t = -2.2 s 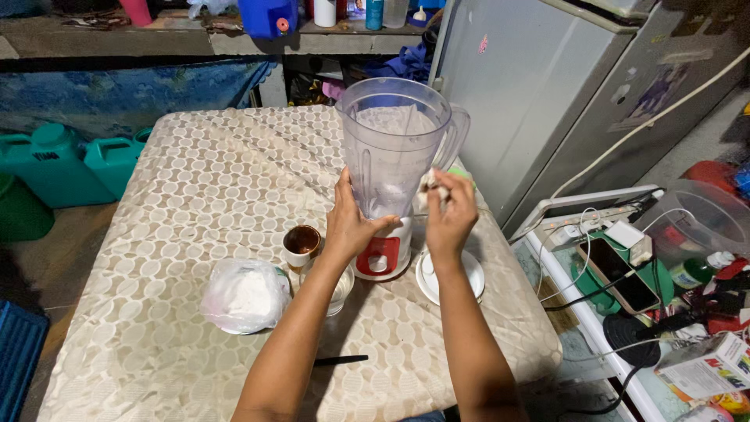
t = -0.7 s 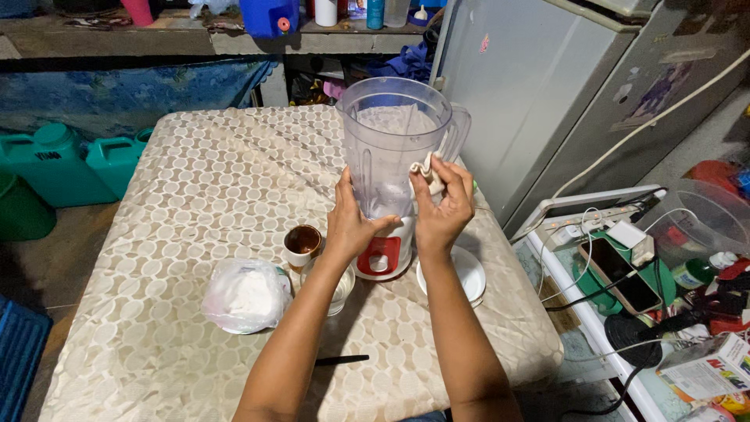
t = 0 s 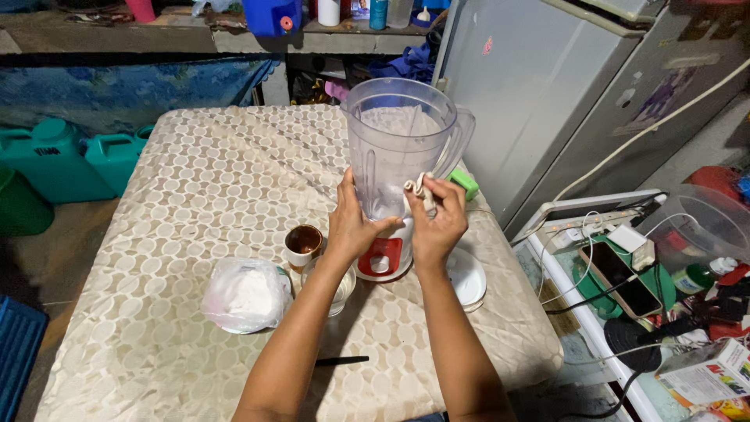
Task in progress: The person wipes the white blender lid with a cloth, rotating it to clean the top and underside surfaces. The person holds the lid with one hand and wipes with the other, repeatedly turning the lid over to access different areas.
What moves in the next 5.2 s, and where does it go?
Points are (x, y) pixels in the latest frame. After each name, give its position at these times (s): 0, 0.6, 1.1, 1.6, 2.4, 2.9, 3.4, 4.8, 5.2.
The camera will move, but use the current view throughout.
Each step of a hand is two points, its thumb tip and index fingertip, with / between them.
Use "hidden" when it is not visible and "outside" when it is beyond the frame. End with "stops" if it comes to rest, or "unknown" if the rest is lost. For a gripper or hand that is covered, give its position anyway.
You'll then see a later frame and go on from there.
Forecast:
small off-white cloth: (420, 193) (422, 192) (434, 175) (444, 168) (437, 172) (441, 171) (401, 222) (398, 233) (410, 272)
left hand: (401, 223)/(347, 164) (400, 223)/(346, 166) (401, 224)/(347, 165) (401, 224)/(349, 165) (401, 224)/(347, 166) (403, 222)/(340, 158) (382, 240)/(364, 208) (375, 230)/(353, 193) (372, 231)/(354, 193)
right hand: (409, 193)/(425, 180) (413, 190)/(427, 177) (430, 177)/(441, 159) (442, 169)/(450, 152) (435, 174)/(444, 155) (442, 180)/(447, 161) (404, 229)/(409, 215) (398, 240)/(394, 224) (412, 277)/(410, 265)

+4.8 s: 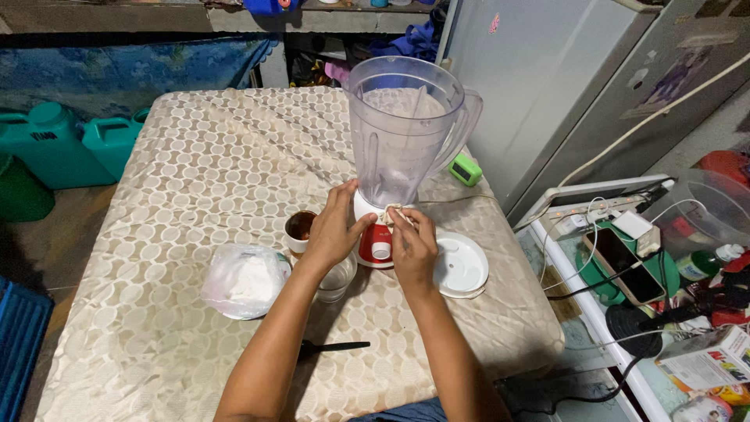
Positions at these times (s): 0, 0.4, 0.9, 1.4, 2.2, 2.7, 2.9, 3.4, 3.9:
white round blender lid: (455, 265) (455, 265) (444, 256) (396, 265) (385, 255) (380, 255) (385, 255) stops
small off-white cloth: (398, 219) (410, 258) (433, 284) (443, 279) (420, 244) (409, 245) (426, 245) (441, 258) (437, 225)
left hand: (375, 217)/(353, 179) (372, 218)/(353, 179) (367, 238)/(361, 202) (388, 279)/(383, 262) (393, 277)/(381, 253) (396, 276)/(382, 252) (393, 275)/(383, 256) (364, 254)/(361, 244) (345, 239)/(357, 241)
right hand: (399, 227)/(394, 211) (413, 264)/(411, 252) (435, 284)/(430, 273) (435, 277)/(426, 265) (431, 255)/(408, 243) (422, 262)/(399, 250) (434, 256)/(416, 244) (444, 259)/(435, 248) (446, 242)/(439, 228)

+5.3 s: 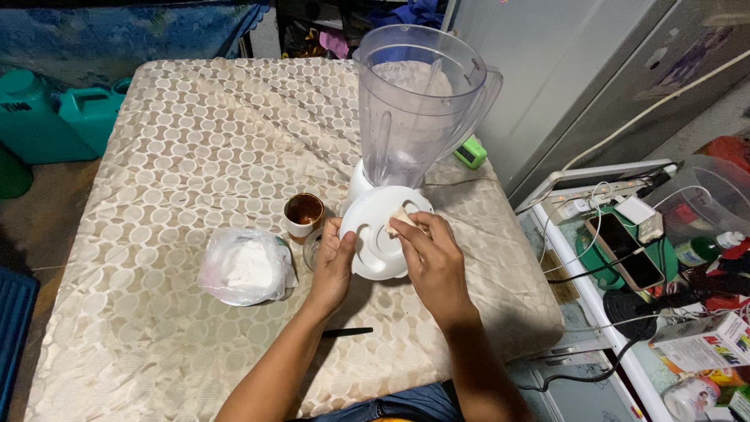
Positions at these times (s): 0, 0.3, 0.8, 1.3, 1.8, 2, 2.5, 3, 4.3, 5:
small off-white cloth: (402, 220) (406, 237) (391, 224) (376, 231) (372, 252) (378, 263) (360, 255) (378, 275) (422, 244) (420, 219)
left hand: (351, 232)/(354, 230) (345, 231)/(347, 227) (344, 229)/(349, 228) (340, 229)/(351, 231) (342, 232)/(351, 232) (339, 227)/(347, 229) (339, 232)/(347, 230) (338, 228)/(349, 231) (328, 225)/(342, 227) (348, 234)/(356, 236)
right hand: (403, 240)/(396, 223) (407, 251)/(400, 232) (393, 240)/(383, 225) (376, 253)/(371, 238) (371, 267)/(360, 249) (383, 278)/(367, 256) (367, 273)/(354, 256) (377, 288)/(367, 276) (420, 255)/(420, 239) (421, 231)/(415, 214)

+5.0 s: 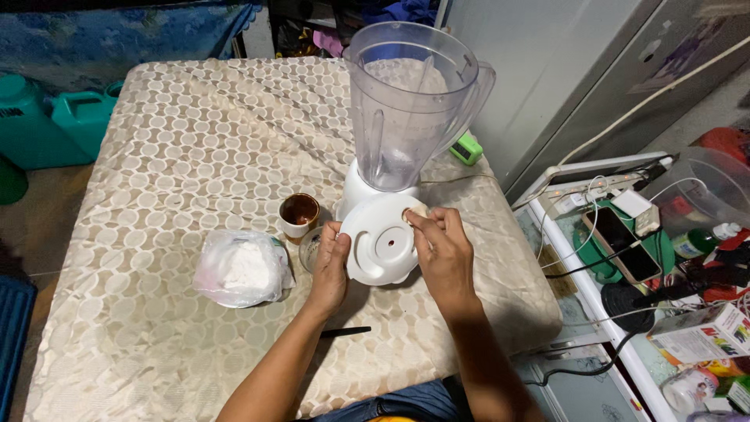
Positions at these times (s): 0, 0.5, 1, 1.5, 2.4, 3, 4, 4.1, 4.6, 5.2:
white round blender lid: (386, 239) (386, 239) (383, 235) (393, 246) (375, 218) (374, 215) (370, 210) (368, 208) (378, 218) (373, 218)
small off-white cloth: (414, 217) (417, 213) (434, 229) (430, 217) (419, 191) (425, 206) (391, 192) (395, 197) (383, 206) (359, 216)
left hand: (342, 234)/(351, 235) (344, 231)/(353, 234) (355, 242)/(353, 230) (359, 242)/(359, 211) (364, 210)/(358, 185) (373, 215)/(369, 190) (379, 222)/(366, 168) (377, 224)/(360, 164) (386, 246)/(363, 159) (372, 236)/(351, 149)
right hand: (415, 228)/(409, 212) (411, 227)/(411, 211) (433, 228)/(431, 215) (420, 225)/(422, 212) (415, 200)/(410, 177) (419, 196)/(412, 182) (385, 209)/(389, 188) (388, 212)/(392, 190) (406, 224)/(380, 216) (385, 238)/(363, 232)

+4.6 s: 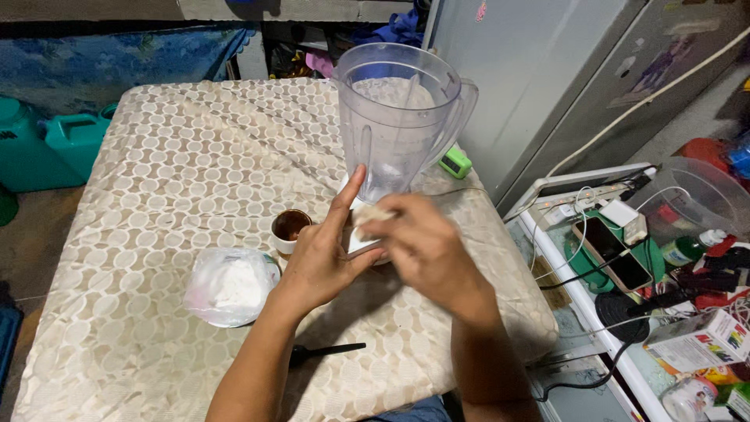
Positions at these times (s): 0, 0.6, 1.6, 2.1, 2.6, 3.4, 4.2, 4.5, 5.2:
small off-white cloth: (371, 219) (348, 230) (420, 216) (434, 222) (391, 212) (438, 228) (406, 236) (426, 235) (401, 222)
left hand: (377, 260)/(352, 174) (363, 250)/(340, 165) (360, 252)/(322, 159) (365, 249)/(359, 179) (378, 251)/(371, 214) (354, 246)/(359, 211) (374, 257)/(381, 208) (351, 238)/(355, 195) (371, 245)/(377, 219)
right hand: (395, 237)/(369, 229) (375, 252)/(352, 246) (417, 233)/(409, 217) (410, 238)/(423, 218) (402, 240)/(384, 223) (449, 222)/(445, 208) (397, 262)/(393, 238) (411, 259)/(411, 235) (401, 249)/(392, 228)

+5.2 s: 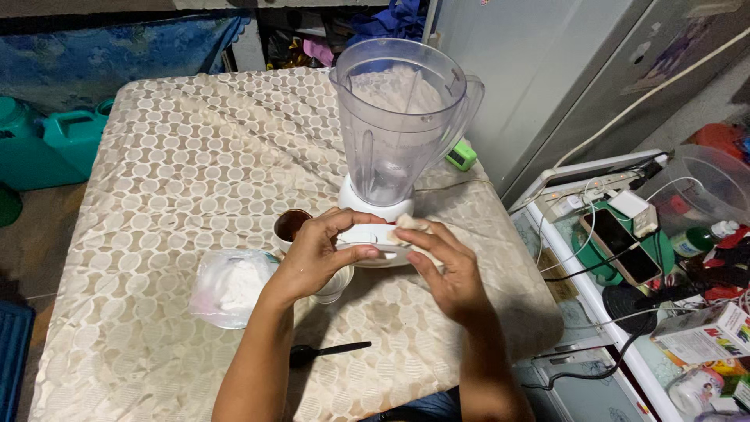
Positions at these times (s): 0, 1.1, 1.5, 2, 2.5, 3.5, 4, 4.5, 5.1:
small off-white cloth: (407, 229) (394, 223) (421, 221) (399, 228) (411, 213) (407, 215) (413, 235) (408, 226) (394, 221)
left hand: (376, 253)/(382, 225) (374, 243)/(376, 218) (368, 229)/(369, 210) (357, 213)/(362, 204) (362, 213)/(368, 205) (363, 217)/(366, 205) (337, 202)/(346, 195) stops
right hand: (407, 256)/(398, 235) (398, 247)/(391, 228) (419, 234)/(418, 220) (401, 248)/(388, 230) (415, 233)/(406, 213) (412, 237)/(400, 215) (414, 253)/(406, 237) (411, 248)/(400, 227) (397, 239)/(378, 222)

